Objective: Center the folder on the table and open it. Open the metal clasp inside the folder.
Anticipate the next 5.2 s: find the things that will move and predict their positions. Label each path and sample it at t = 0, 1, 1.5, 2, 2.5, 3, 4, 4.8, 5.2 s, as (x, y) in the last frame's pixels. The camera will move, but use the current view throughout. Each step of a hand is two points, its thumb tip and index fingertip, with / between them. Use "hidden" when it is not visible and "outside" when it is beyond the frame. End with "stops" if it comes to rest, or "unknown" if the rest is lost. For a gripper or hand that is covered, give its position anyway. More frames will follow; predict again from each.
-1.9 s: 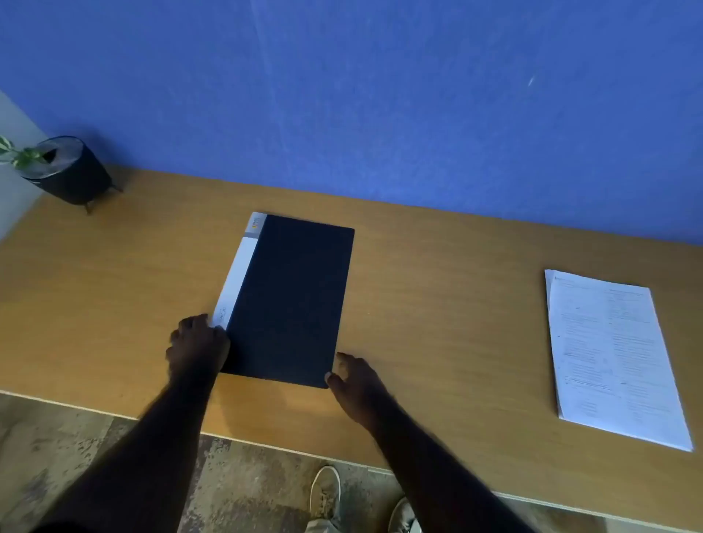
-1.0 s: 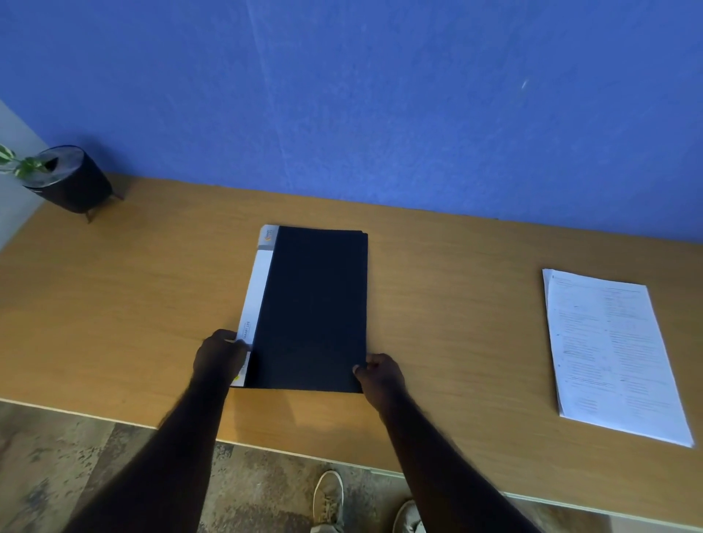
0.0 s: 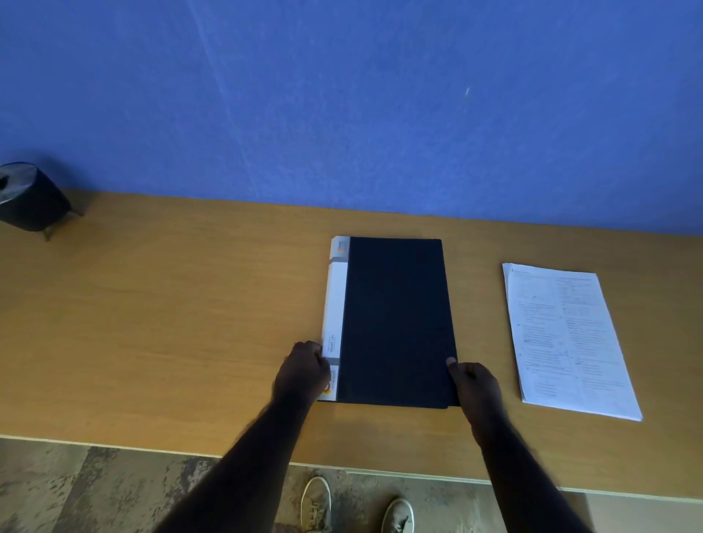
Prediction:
black folder with white spine: (390, 320) (332, 313) (324, 324) (325, 325) (332, 326) stops
left hand: (324, 355)/(322, 353) (230, 292)/(239, 281) (195, 331)/(198, 324) (214, 334)/(202, 330) (336, 330)/(321, 302) (341, 337)/(322, 298) (345, 327)/(327, 300) (343, 282)/(345, 287) (340, 280)/(348, 286)
right hand: (450, 359)/(446, 375) (378, 368)/(389, 340) (404, 402)/(415, 363) stops

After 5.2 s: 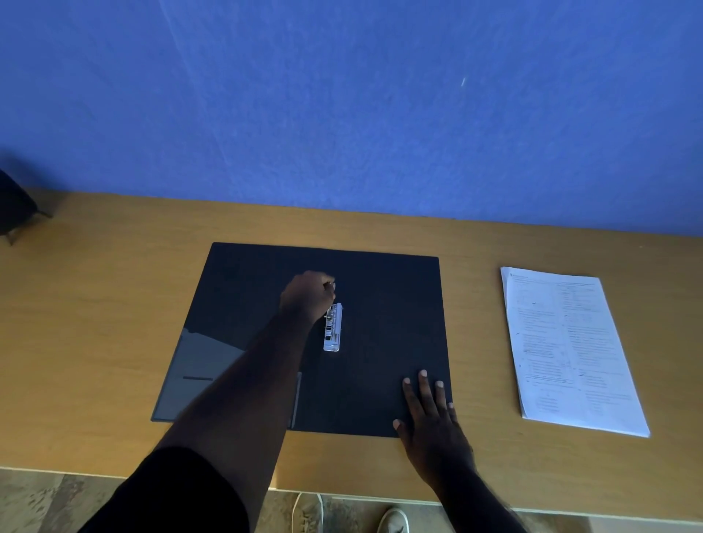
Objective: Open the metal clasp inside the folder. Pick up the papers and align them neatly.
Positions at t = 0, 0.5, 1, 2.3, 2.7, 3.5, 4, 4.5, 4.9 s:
stack of printed white papers: (568, 347) (568, 347) (568, 347) (567, 351) (548, 345) (601, 326) (594, 332) (538, 345) (445, 359)
left hand: (326, 288)/(335, 293) (341, 283)/(346, 276) (457, 338)/(455, 317) (515, 381)/(509, 365) (495, 325)/(486, 320) (541, 298)/(540, 285) (523, 312)/(522, 296) (478, 313)/(485, 311) (392, 339)/(392, 343)
right hand: (396, 419)/(411, 377) (395, 419)/(409, 377) (520, 396)/(543, 364) (615, 399)/(612, 393) (603, 399)/(595, 387) (633, 355)/(647, 323) (620, 356)/(628, 327) (598, 339)/(572, 333) (488, 362)/(479, 352)

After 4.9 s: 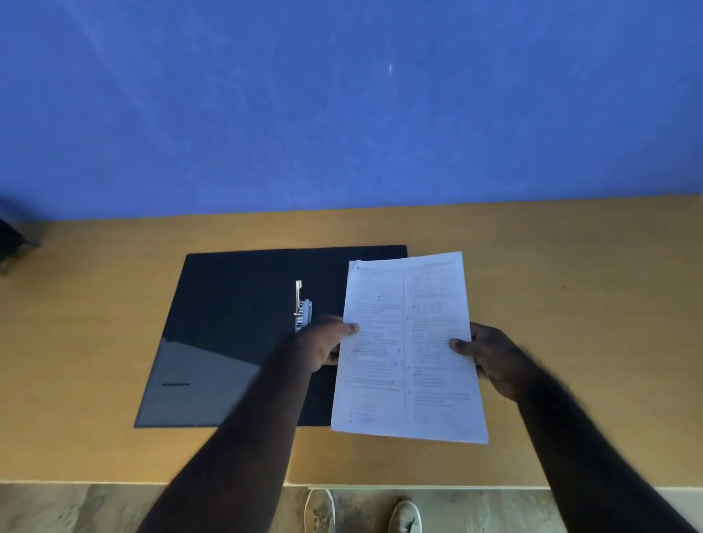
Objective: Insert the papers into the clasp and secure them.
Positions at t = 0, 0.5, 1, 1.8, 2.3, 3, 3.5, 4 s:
stack of printed white papers: (408, 344) (367, 334) (356, 327) stops
left hand: (356, 329)/(358, 333) (278, 304)/(280, 289) (293, 288)/(300, 298) (292, 316)/(294, 316) (294, 316)/(295, 324) (295, 324)/(295, 336) (298, 339)/(280, 356) (303, 341)/(283, 359)
right hand: (449, 342)/(441, 333) (406, 333)/(402, 326) (393, 326)/(392, 319) (387, 340)/(405, 297) (384, 340)/(394, 307) (355, 375)/(358, 323) stops

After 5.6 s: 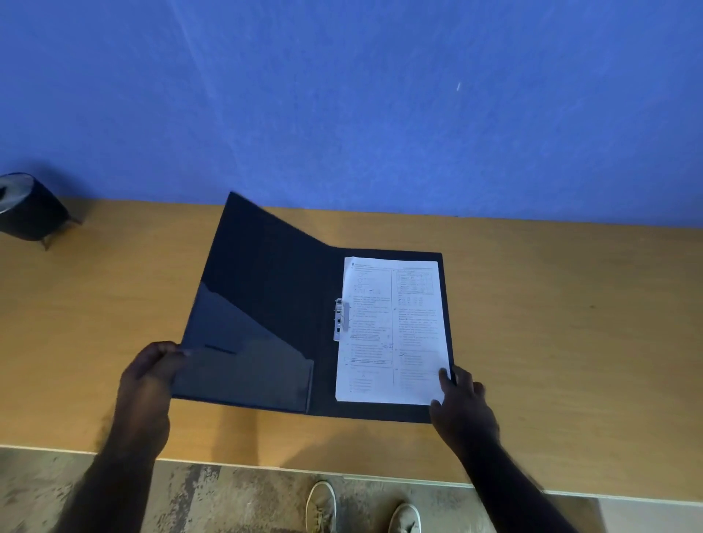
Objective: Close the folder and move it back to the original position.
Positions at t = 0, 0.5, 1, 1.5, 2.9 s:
black folder with white spine: (321, 324) (387, 325) (398, 331) (398, 332) (245, 313)
left hand: (181, 361)/(189, 356) (424, 370)/(402, 378) (482, 390)/(459, 377) (389, 368)/(385, 364) (184, 364)/(190, 359)
right hand: (433, 398)/(446, 366) (440, 412)/(444, 375) (460, 410)/(464, 369) (448, 388)/(461, 357) (275, 367)/(293, 336)

